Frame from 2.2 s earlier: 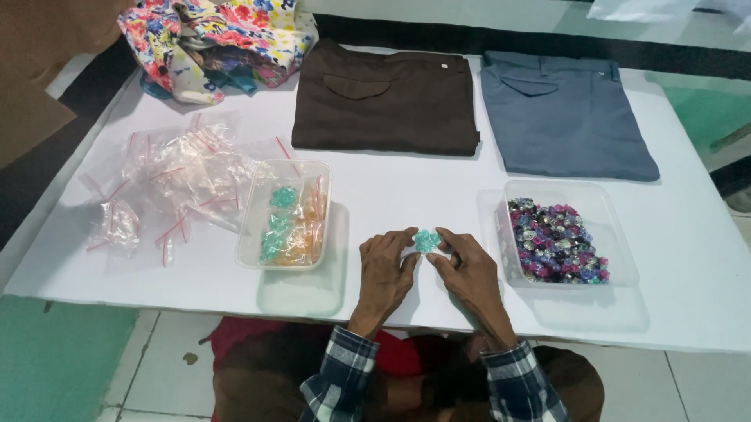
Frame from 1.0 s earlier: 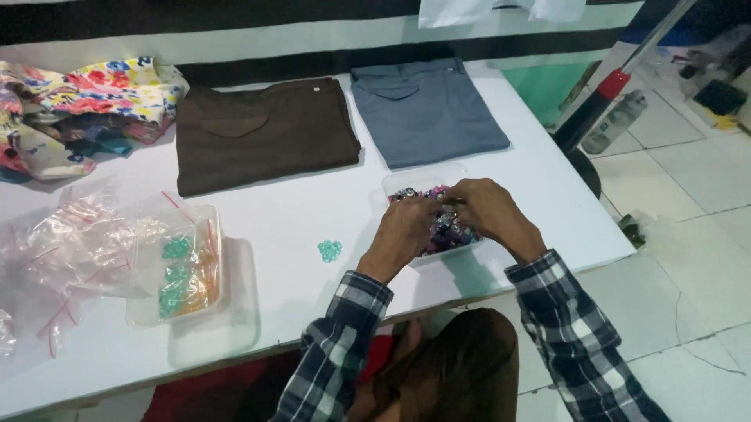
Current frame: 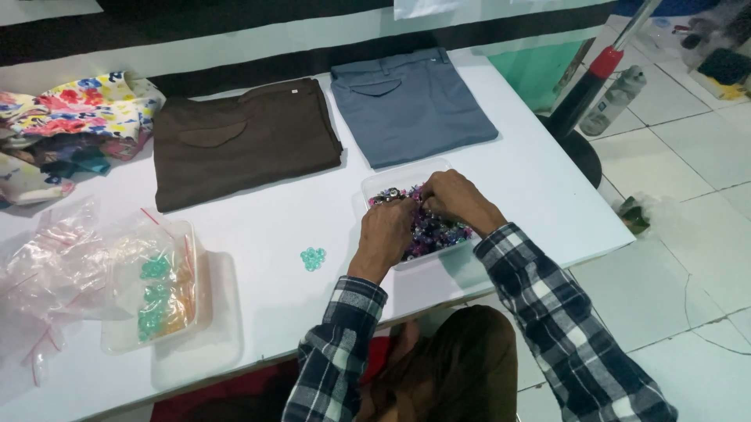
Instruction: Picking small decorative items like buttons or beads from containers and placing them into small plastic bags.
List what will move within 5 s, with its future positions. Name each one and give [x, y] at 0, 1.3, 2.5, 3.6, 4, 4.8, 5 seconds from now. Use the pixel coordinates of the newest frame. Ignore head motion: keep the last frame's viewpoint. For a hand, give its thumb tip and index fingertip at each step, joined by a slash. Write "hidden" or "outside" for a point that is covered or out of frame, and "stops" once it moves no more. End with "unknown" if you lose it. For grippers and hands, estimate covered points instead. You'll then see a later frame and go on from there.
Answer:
right hand: [429, 204]/[426, 204] [435, 214]/[428, 208] [412, 185]/[420, 215] [439, 215]/[442, 213] [441, 192]/[434, 194] [452, 210]/[447, 206] [447, 212]/[440, 207]

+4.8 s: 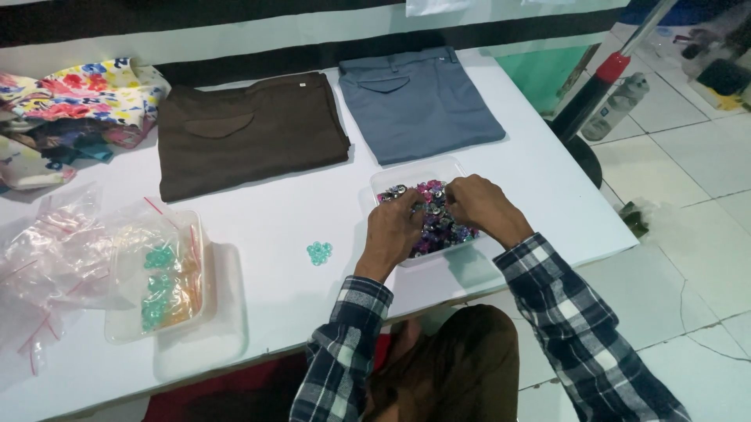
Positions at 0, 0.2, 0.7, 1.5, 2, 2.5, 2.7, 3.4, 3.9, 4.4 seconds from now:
left hand: [418, 214]/[422, 204] [419, 215]/[421, 205] [416, 214]/[422, 203] [320, 281]/[320, 274] [317, 286]/[306, 268] [319, 286]/[306, 259] [312, 284]/[307, 260] [311, 286]/[304, 256] [305, 281]/[304, 256] [303, 279]/[306, 252]
right hand: [456, 209]/[451, 205] [451, 211]/[444, 206] [446, 201]/[441, 194] [337, 277]/[331, 269] [333, 276]/[332, 256] [327, 275]/[327, 249] [327, 273]/[327, 247] [324, 274]/[324, 245] [322, 272]/[331, 242] [318, 269]/[326, 243]

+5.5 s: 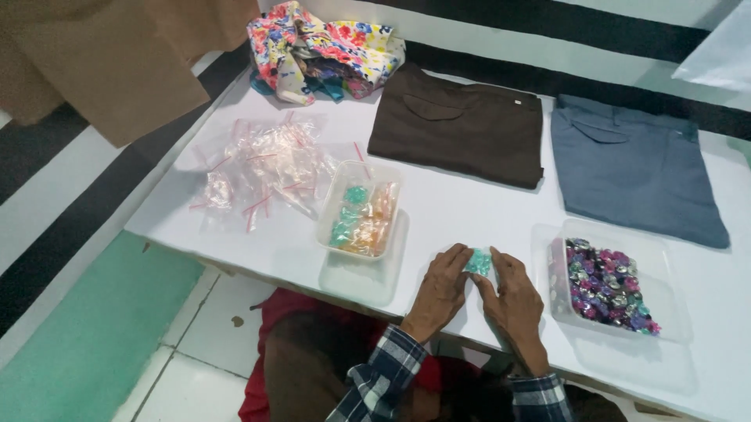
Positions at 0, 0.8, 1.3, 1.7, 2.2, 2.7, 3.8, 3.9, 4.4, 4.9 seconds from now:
small clear zip bag: hidden [257, 222] [257, 222] [259, 224] [265, 257] [313, 295] [464, 274] [463, 279] [464, 271] [471, 274]
left hand: [465, 273]/[474, 253] [236, 255]/[223, 238] [233, 236]/[233, 233] [242, 216]/[245, 207] [252, 217]/[253, 202] [223, 275]/[247, 256] [488, 300]/[472, 289] [493, 299]/[485, 287] [464, 290]/[463, 273] [475, 278]/[477, 277]
right hand: [478, 276]/[493, 249] [253, 277]/[240, 248] [238, 247]/[235, 225] [250, 252]/[249, 232] [263, 284]/[261, 266] [324, 313]/[323, 304] [486, 300]/[486, 295] [483, 299]/[483, 301] [489, 288]/[486, 283] [488, 285]/[476, 276]

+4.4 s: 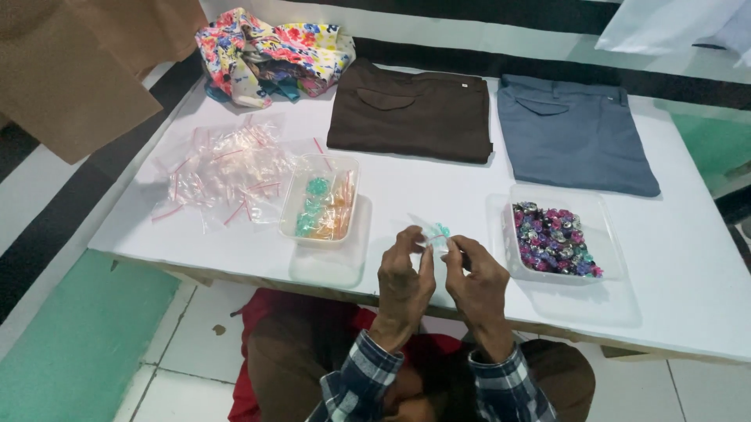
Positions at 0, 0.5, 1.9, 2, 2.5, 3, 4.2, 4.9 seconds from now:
small clear zip bag: [429, 234] [436, 236] [441, 252] [443, 260] [444, 262] [446, 266] [439, 292] [409, 231]
left hand: [429, 249]/[426, 232] [437, 235]/[439, 235] [438, 245]/[444, 251] [442, 249]/[446, 254] [439, 251]/[444, 255] [439, 253]/[443, 257] [437, 286]/[436, 279] [399, 226]/[405, 220]
right hand: [451, 243]/[448, 239] [449, 240]/[436, 232] [455, 255]/[435, 252] [453, 254]/[438, 251] [454, 255]/[434, 247] [454, 267]/[447, 269] [458, 296]/[457, 295] [460, 236]/[460, 215]

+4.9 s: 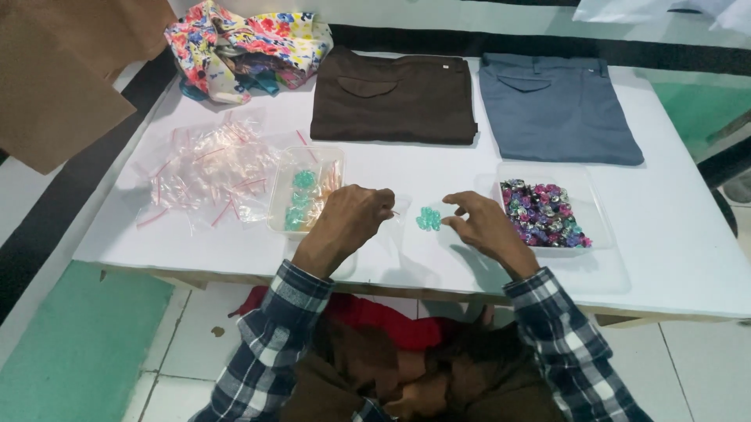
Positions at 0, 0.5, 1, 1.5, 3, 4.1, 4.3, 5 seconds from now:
right hand: [448, 222]/[446, 201] [441, 228]/[438, 216] [420, 210]/[417, 193] [428, 203]/[425, 188] [438, 214]/[440, 205] [431, 217]/[421, 206] [432, 212]/[432, 202] [414, 201]/[417, 191]

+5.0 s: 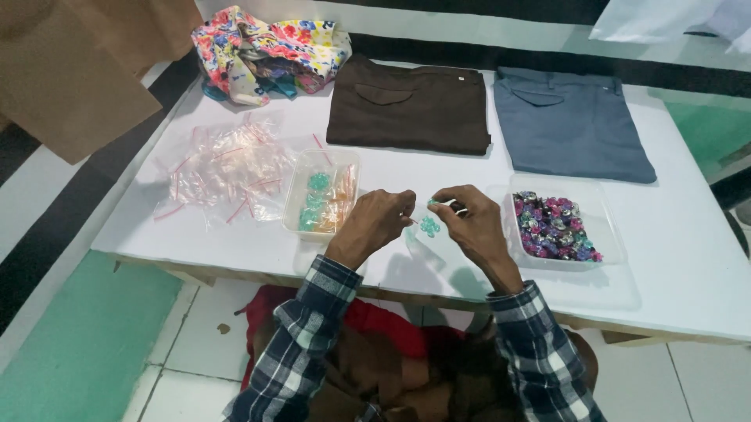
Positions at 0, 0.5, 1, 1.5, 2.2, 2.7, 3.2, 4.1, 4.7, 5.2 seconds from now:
small bunch of turquoise buttons: [429, 226] [428, 223] [419, 222] [422, 222] [413, 224] [404, 228] [402, 231] [391, 232] [405, 243] [419, 255]
small clear zip bag: [413, 226] [407, 223] [409, 225] [403, 223] [407, 223] [397, 224] [404, 222] [394, 224] [403, 224] [420, 241]
left hand: [405, 223]/[408, 215] [396, 221]/[403, 210] [400, 222]/[404, 210] [393, 221]/[396, 212] [399, 222]/[406, 209] [387, 221]/[392, 209] [396, 223]/[400, 212] [385, 223]/[389, 212] [398, 222]/[400, 210] [431, 239]/[421, 192]
right hand: [431, 205]/[434, 196] [439, 228]/[436, 220] [424, 232]/[422, 222] [437, 225]/[436, 215] [423, 213]/[424, 199] [424, 224]/[419, 211] [431, 211]/[428, 198] [423, 223]/[423, 214] [407, 228]/[406, 211] [436, 235]/[430, 213]

